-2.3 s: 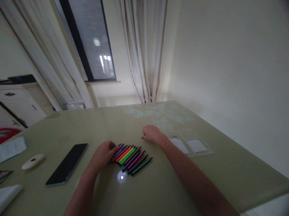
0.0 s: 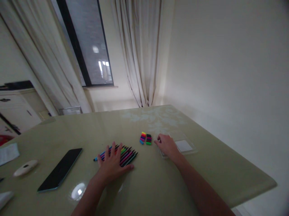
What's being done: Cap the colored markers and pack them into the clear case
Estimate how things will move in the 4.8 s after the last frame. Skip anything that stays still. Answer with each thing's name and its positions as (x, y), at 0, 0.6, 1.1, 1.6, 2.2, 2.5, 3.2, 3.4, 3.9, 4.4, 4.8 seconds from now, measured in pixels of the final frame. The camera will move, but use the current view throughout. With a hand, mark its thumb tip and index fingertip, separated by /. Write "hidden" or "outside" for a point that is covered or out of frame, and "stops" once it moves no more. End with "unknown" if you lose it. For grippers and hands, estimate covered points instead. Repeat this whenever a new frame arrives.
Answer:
light blue marker: (102, 155) (104, 151) (106, 148) (110, 146) (109, 145) (129, 145) (133, 148) (134, 148) (139, 144) (167, 141) (159, 146)
light blue marker cap: (142, 143) (142, 143) (142, 143) (142, 144) (143, 145) (144, 144) (140, 145) (141, 146) (144, 140) (164, 134) (156, 138)
left hand: (132, 163)/(121, 144) (132, 160)/(121, 143) (131, 159)/(123, 142) (104, 146)/(106, 146) (106, 144)/(109, 143) (124, 145)/(127, 145) (133, 148)/(134, 148) (134, 148)/(135, 149) (137, 149)/(138, 146) (134, 151)/(135, 152) (134, 152)/(134, 152)
right hand: (156, 141)/(158, 141) (155, 141)/(157, 142) (154, 141)/(155, 141) (143, 147)/(140, 142) (143, 147)/(141, 143) (144, 145)/(142, 143) (142, 145)/(142, 143) (142, 146)/(142, 144) (142, 143)/(142, 138) (161, 128)/(161, 132) (156, 139)/(156, 136)

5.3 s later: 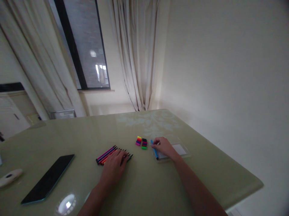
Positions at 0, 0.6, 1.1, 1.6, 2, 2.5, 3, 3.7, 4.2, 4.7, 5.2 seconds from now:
light blue marker: (155, 150) (155, 150) hidden hidden hidden hidden (152, 143) stops
bright green marker: (114, 157) (114, 157) (114, 157) (114, 157) (119, 155) (127, 152) (129, 153) (133, 153) (135, 153) (133, 156) (135, 156)
bright green marker cap: (144, 148) (144, 148) (144, 148) (144, 148) (143, 148) (140, 144) (137, 149) (139, 151) (137, 152) (135, 155) (136, 155)
left hand: (127, 156)/(127, 158) (126, 159)/(125, 160) (128, 159)/(125, 161) (111, 150)/(112, 152) (117, 155)/(117, 156) (125, 152)/(126, 153) (128, 154)/(129, 153) (132, 154)/(133, 155) (131, 157)/(133, 157) (134, 159)/(133, 159) (134, 158)/(135, 159)
right hand: (152, 147)/(152, 145) (156, 153)/(152, 145) (146, 146)/(144, 146) (144, 148)/(144, 148) (144, 148)/(143, 149) (141, 144)/(139, 144) (138, 148)/(136, 147) (137, 153)/(137, 150) (135, 154)/(134, 152) (135, 156)/(135, 154) (136, 157)/(137, 156)

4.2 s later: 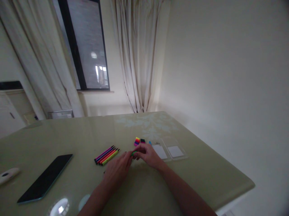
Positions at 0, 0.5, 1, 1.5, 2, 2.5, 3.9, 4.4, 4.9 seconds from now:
bright green marker: (133, 154) (130, 157) (132, 157) (132, 155) (162, 139) (155, 151) hidden (155, 153) (155, 153)
bright green marker cap: (135, 152) (133, 156) (134, 156) (135, 151) (162, 130) (152, 143) hidden hidden hidden
left hand: (129, 158)/(131, 158) (132, 160)/(130, 160) (132, 159)/(132, 160) (134, 159)/(133, 154) (124, 165)/(120, 164) (124, 166)/(121, 166) (125, 168)/(123, 166) (130, 167)/(129, 165) (132, 165)/(131, 163)
right hand: (132, 155)/(132, 153) (133, 157)/(133, 155) (133, 158)/(134, 157) (132, 156)/(133, 154) (161, 131)/(161, 133) (153, 146)/(154, 145) (143, 141)/(141, 141) (145, 138)/(144, 139) (143, 138)/(142, 137)

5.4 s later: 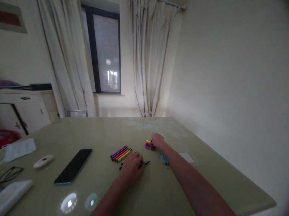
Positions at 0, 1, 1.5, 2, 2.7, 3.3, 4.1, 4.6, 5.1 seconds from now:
dark green marker: (142, 164) (142, 151) (144, 152) (170, 140) (168, 152) (172, 148) (169, 154) (168, 155) (169, 156)
dark green marker cap: hidden (147, 150) (148, 151) (175, 135) (165, 143) (166, 141) (165, 146) (164, 148) hidden
left hand: (143, 164)/(143, 164) (141, 154)/(142, 152) (143, 155)/(144, 154) (134, 152)/(134, 150) (134, 154)/(134, 155) (135, 155)/(135, 156) (135, 155)/(134, 156) (135, 155)/(135, 157) (135, 163)/(134, 163)
right hand: (152, 141)/(152, 138) (149, 151)/(147, 148) (147, 154)/(147, 151) (172, 136)/(171, 134) (165, 144)/(164, 146) (166, 141)/(166, 145) (164, 147)/(164, 148) (166, 152)/(167, 152) (161, 145)/(160, 146)

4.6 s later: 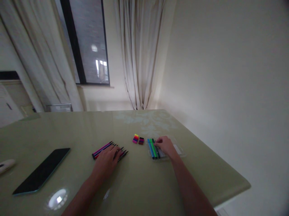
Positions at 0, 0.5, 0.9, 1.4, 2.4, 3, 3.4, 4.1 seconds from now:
black marker: hidden hidden (114, 156) (123, 150) (128, 150) (152, 136) (159, 147) (159, 148)
black marker cap: hidden hidden hidden (138, 142) (135, 148) (156, 128) (156, 139) (156, 140)
left hand: (121, 150)/(121, 152) (122, 159)/(120, 158) (112, 147)/(112, 149) (124, 151)/(123, 152) (128, 151)/(128, 153) (124, 148)/(126, 146) (122, 151)/(123, 152) (122, 152)/(122, 153)
right hand: (154, 144)/(156, 144) (150, 138)/(148, 139) (143, 137)/(142, 138) (138, 143)/(137, 142) (134, 150)/(134, 148) (154, 130)/(151, 127) (156, 141)/(157, 141) (158, 145)/(158, 145)

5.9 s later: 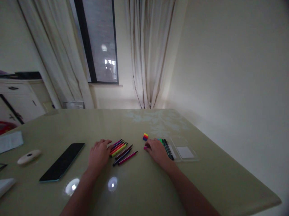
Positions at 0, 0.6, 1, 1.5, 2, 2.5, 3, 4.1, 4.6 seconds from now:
pink marker: (116, 146) (127, 143) (133, 145) (138, 145) (173, 141) (171, 149) stops
pink marker cap: (145, 148) (144, 139) (141, 143) (145, 141) (169, 133) (168, 140) stops
brown marker cap: hidden hidden hidden hidden (151, 146) (151, 146) (151, 146) (143, 143) (142, 145)
left hand: (112, 144)/(112, 144) (124, 143)/(126, 143) (130, 146)/(132, 145) (135, 148)/(137, 146) (130, 147)/(131, 147) (130, 149)/(131, 150) (128, 149)/(129, 150) (128, 147)/(129, 148) (131, 148)/(134, 148)
right hand: (146, 147)/(145, 148) (144, 140)/(143, 138) (141, 143)/(141, 141) (141, 144)/(141, 141) (167, 133)/(167, 137) (169, 145)/(170, 144) (169, 145)/(171, 143) (144, 145)/(143, 143) (142, 146)/(141, 144)

